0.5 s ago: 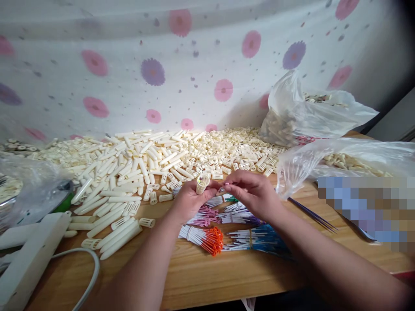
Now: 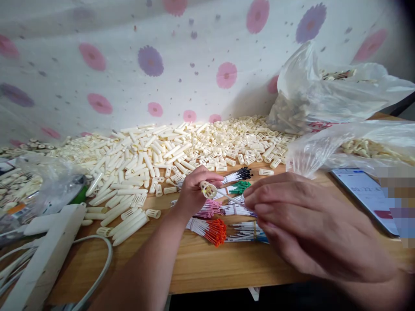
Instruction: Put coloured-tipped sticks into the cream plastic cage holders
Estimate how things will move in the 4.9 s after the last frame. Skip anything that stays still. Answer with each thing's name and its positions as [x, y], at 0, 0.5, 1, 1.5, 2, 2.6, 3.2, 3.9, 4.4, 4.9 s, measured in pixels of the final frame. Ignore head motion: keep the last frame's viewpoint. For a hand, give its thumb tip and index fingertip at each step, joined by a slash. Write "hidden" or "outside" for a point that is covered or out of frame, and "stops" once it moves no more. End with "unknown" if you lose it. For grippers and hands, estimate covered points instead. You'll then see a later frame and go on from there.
cream plastic cage holder: [208, 189] [215, 183] [220, 180] [218, 177] [211, 169] [193, 167] [231, 205] [207, 196] [207, 192] [212, 199]
pink-tipped stick: [235, 199] [224, 186] hidden hidden hidden hidden hidden hidden hidden hidden
orange-tipped stick: hidden hidden hidden hidden hidden hidden hidden [234, 207] [228, 198] hidden
left hand: [223, 183]/[225, 182] [224, 188]/[223, 178] [218, 184]/[220, 176] [217, 181]/[214, 174] [221, 176]/[217, 181] [207, 169]/[204, 173] [230, 211]/[222, 217] [231, 205]/[233, 198] [232, 204]/[230, 204] [226, 195]/[228, 196]
right hand: [262, 224]/[248, 229] [235, 191]/[224, 187] [235, 180]/[232, 182] [236, 176]/[229, 175] [218, 225]/[218, 225] [208, 219]/[208, 217] [249, 208]/[247, 213] [253, 209]/[250, 210] [234, 202]/[229, 199] unknown

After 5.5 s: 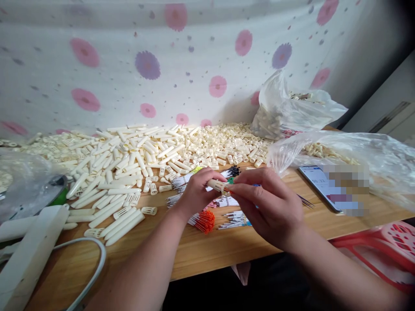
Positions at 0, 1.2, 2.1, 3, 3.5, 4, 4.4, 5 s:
cream plastic cage holder: [219, 186] [231, 185] [247, 237] [243, 202] [226, 185] [214, 192] [220, 193] [229, 192]
light-blue-tipped stick: hidden hidden hidden hidden [239, 186] [296, 219] [249, 202] [247, 199]
left hand: [230, 190]/[227, 185] [231, 189]/[227, 185] [233, 217]/[253, 227] [245, 208]/[237, 212] [238, 193]/[234, 201] [228, 185]/[231, 183] [228, 186]/[230, 186] [237, 203]/[236, 183]
right hand: [239, 194]/[231, 192] [257, 185]/[250, 183] [259, 209]/[255, 211] [261, 198]/[257, 204] [244, 188]/[238, 188] [320, 241]/[308, 228] [255, 209]/[241, 210] [258, 204]/[245, 199]

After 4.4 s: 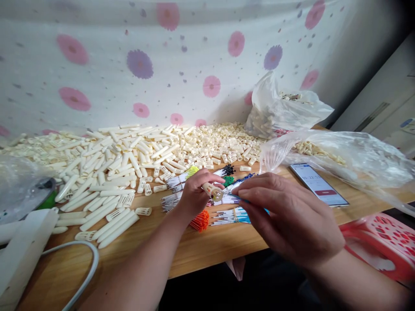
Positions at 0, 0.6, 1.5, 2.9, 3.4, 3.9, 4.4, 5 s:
cream plastic cage holder: [213, 192] [223, 190] [231, 185] [230, 197] [221, 181] [211, 179] [212, 188] [216, 193]
purple-tipped stick: hidden hidden hidden hidden [235, 188] [230, 187] [282, 209] [249, 206]
left hand: [222, 184]/[224, 185] [230, 201]/[229, 181] [230, 190]/[228, 183] [223, 197]/[223, 201] [227, 187]/[215, 194] [228, 190]/[225, 195] [219, 183]/[221, 187] [223, 187]/[223, 193]
right hand: [244, 205]/[230, 206] [249, 201]/[236, 196] [247, 188]/[243, 190] [243, 192]/[244, 194] [246, 186]/[246, 193] [238, 187]/[234, 184] [291, 220]/[289, 220] [267, 222]/[261, 223]

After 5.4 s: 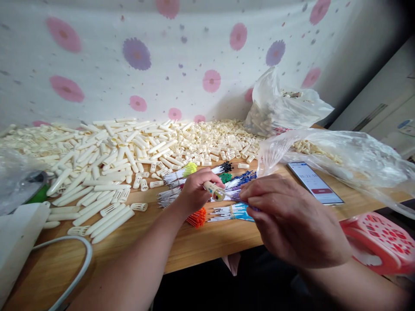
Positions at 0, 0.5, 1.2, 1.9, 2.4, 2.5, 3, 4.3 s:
cream plastic cage holder: [215, 191] [224, 184] [227, 181] [213, 178] [217, 194] [216, 195] [217, 195] [209, 182]
purple-tipped stick: [239, 200] [238, 188] hidden hidden hidden hidden hidden hidden
left hand: [221, 184]/[221, 191] [228, 191]/[228, 181] [227, 185]/[224, 181] [206, 180]/[212, 181] [204, 190]/[213, 190] [204, 190]/[214, 190] [205, 193]/[215, 191] [220, 178]/[220, 180]
right hand: [250, 209]/[240, 215] [243, 188]/[238, 188] [241, 184]/[237, 184] [228, 178]/[225, 180] [229, 173]/[229, 174] [228, 173]/[229, 175] [236, 170]/[234, 172] unknown

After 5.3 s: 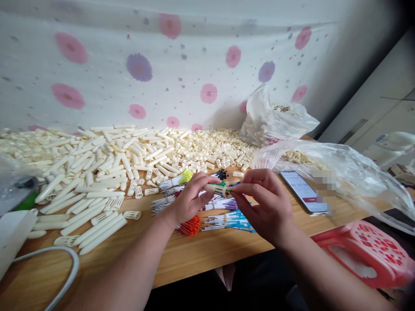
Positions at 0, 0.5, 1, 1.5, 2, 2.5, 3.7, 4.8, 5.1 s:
cream plastic cage holder: [217, 189] [219, 185] [199, 173] [210, 192] [209, 193] [196, 175] [204, 188] [212, 176] [210, 176]
black-tipped stick: hidden hidden hidden hidden hidden [218, 179] [243, 186] [222, 176] hidden
left hand: [218, 193]/[223, 184] [216, 188]/[216, 182] [205, 175]/[202, 181] [198, 189]/[213, 179] [196, 190]/[212, 180] [205, 177]/[208, 176] [212, 181]/[213, 185] [212, 181]/[207, 174] [210, 180]/[204, 176]
right hand: [236, 191]/[232, 191] [234, 184]/[232, 186] [237, 166]/[233, 166] [220, 174]/[220, 174] [221, 172]/[221, 174] [228, 169]/[225, 174] [254, 193]/[247, 192] [226, 177]/[224, 179] [228, 180]/[221, 177]

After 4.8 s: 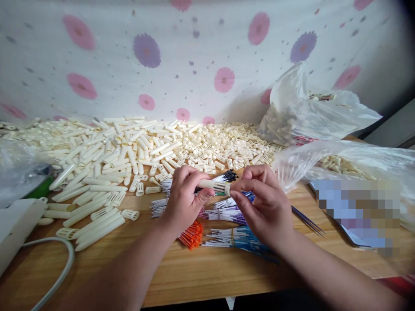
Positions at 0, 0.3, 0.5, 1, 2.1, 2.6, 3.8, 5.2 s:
cream plastic cage holder: [215, 186] [213, 185] [208, 181] [195, 193] [192, 190] [167, 169] [157, 171] [168, 186]
left hand: [215, 192]/[211, 180] [212, 190]/[207, 181] [206, 192]/[205, 190] [212, 194]/[200, 199] [209, 192]/[197, 197] [185, 170]/[177, 177] [171, 174]/[163, 179] [178, 187]/[172, 191]
right hand: [234, 190]/[231, 192] [236, 194]/[227, 190] [291, 156]/[289, 149] [279, 237]/[272, 232] [268, 251]/[265, 234] [269, 249]/[267, 233] stops

